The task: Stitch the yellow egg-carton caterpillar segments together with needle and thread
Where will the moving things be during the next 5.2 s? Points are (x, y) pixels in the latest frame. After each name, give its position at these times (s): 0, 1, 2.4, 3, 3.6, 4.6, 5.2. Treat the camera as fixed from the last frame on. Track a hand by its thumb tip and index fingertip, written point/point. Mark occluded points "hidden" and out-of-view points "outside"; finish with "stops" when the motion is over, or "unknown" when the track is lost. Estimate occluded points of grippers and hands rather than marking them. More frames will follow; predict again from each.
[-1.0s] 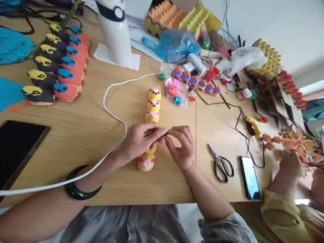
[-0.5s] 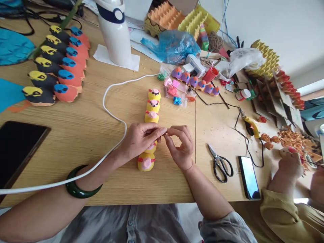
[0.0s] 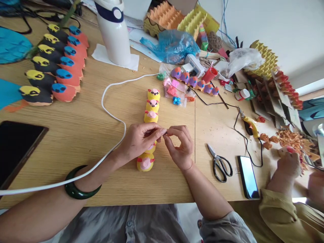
left hand: (166, 129)/(161, 139) (160, 118)/(160, 119) (165, 129)/(163, 137) (163, 127)/(165, 126) (163, 128)/(170, 124) (166, 132)/(167, 128) (160, 125)/(165, 123)
right hand: (165, 134)/(165, 133) (173, 124)/(171, 127) (168, 131)/(164, 127) (172, 126)/(167, 132) (170, 128)/(169, 129) (171, 125)/(170, 137) (171, 126)/(169, 132)

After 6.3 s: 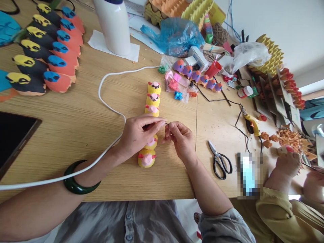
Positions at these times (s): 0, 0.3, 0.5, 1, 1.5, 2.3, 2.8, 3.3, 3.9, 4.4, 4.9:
small black clay piece: (167, 124) (167, 125) (167, 125) (159, 107) (159, 107) (166, 119) (170, 127) (169, 126) (170, 126) (168, 125) (172, 122)
black clay lump: hidden hidden hidden (154, 114) (156, 113) hidden hidden hidden hidden (147, 128) (144, 123)
left hand: (164, 122)/(167, 122) (166, 125)/(167, 125) (165, 125)/(167, 126) (152, 113)/(158, 109) (161, 114)/(160, 108) (163, 116)/(160, 112) (170, 130)/(170, 125) (167, 126)/(170, 124) (169, 129)/(171, 124) (166, 126)/(169, 124) (158, 119)/(164, 117)
right hand: (170, 122)/(166, 129) (170, 122)/(166, 131) (168, 123)/(166, 131) (171, 121)/(169, 122) (173, 120)/(170, 122) (176, 118)/(174, 128) (173, 121)/(170, 130) (171, 122)/(169, 130) (173, 121)/(170, 130) (170, 123)/(168, 130) (175, 119)/(172, 127)

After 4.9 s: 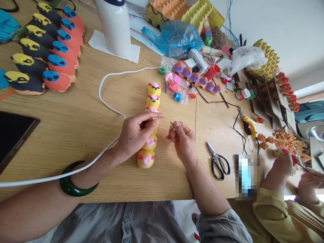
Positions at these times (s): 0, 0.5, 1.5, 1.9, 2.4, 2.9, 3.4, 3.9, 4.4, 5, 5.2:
small black clay piece: (172, 123) (168, 126) (168, 123) (169, 124) (166, 124) (166, 124) (166, 124) (167, 125) (166, 124) (164, 123) (164, 123)
left hand: (158, 120)/(164, 118) (166, 127)/(169, 125) (162, 125)/(167, 123) (162, 125)/(166, 121) (164, 125)/(166, 125) (164, 124)/(168, 125) (163, 123)/(166, 128) (163, 128)/(166, 128) (162, 127)/(162, 128) (162, 127)/(159, 129) (160, 123)/(160, 127)
right hand: (175, 120)/(172, 128) (168, 126)/(166, 129) (170, 123)/(168, 129) (170, 124)/(170, 128) (171, 123)/(166, 128) (168, 124)/(167, 129) (170, 123)/(168, 129) (171, 124)/(167, 129) (171, 122)/(164, 128) (169, 123)/(161, 128) (169, 123)/(164, 125)

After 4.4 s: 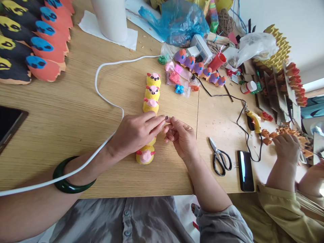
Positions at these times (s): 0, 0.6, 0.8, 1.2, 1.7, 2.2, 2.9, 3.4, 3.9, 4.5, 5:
small black clay piece: (167, 118) (164, 117) (164, 117) (167, 119) (168, 121) (169, 123) (172, 121) (173, 119) (171, 120) (168, 121) (168, 120)
left hand: (163, 121)/(163, 123) (162, 121)/(159, 123) (161, 117)/(160, 121) (163, 121)/(162, 126) (163, 118)/(166, 120) (166, 123)/(167, 125) (159, 113)/(164, 113) (159, 115)/(165, 115) (165, 121)/(170, 117) (164, 121)/(165, 122) (165, 121)/(168, 120)
right hand: (172, 116)/(165, 122) (170, 117)/(162, 122) (170, 117)/(164, 119) (169, 119)/(166, 116) (176, 113)/(174, 125) (172, 115)/(168, 128) (177, 112)/(173, 124) (175, 112)/(173, 125) (175, 112)/(171, 126) (172, 115)/(167, 126) (171, 115)/(168, 126)

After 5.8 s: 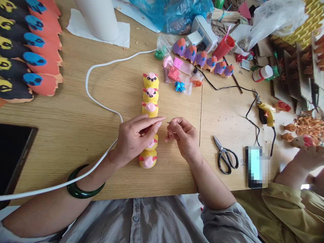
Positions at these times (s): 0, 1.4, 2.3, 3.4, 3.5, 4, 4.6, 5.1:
left hand: (160, 123)/(167, 120) (161, 124)/(165, 125) (164, 128)/(163, 127) (164, 126)/(167, 123) (164, 126)/(167, 122) (163, 125)/(166, 126) stops
right hand: (171, 120)/(170, 126) (168, 124)/(167, 131) (168, 122)/(166, 130) (166, 124)/(166, 129) (167, 124)/(166, 129) (165, 125)/(165, 131) (167, 123)/(166, 128) (168, 123)/(168, 125)

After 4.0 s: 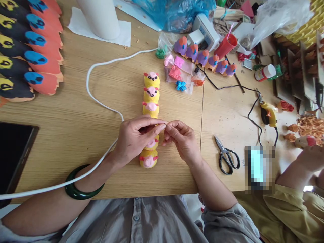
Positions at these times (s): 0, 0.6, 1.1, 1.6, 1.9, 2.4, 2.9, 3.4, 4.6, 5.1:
left hand: (164, 125)/(166, 125) (163, 124)/(166, 124) (163, 125)/(167, 125) (163, 127)/(167, 128) (164, 127)/(167, 127) (164, 127)/(168, 128) (164, 126)/(167, 127) (166, 126)/(168, 131) (159, 118)/(149, 136) (160, 119)/(156, 131)
right hand: (166, 125)/(166, 131) (168, 123)/(167, 127) (169, 123)/(169, 125) (168, 124)/(167, 125) (173, 122)/(166, 121) (172, 125)/(168, 125) (169, 128)/(170, 126) (167, 129)/(167, 127) (169, 123)/(165, 129) (168, 123)/(164, 130)

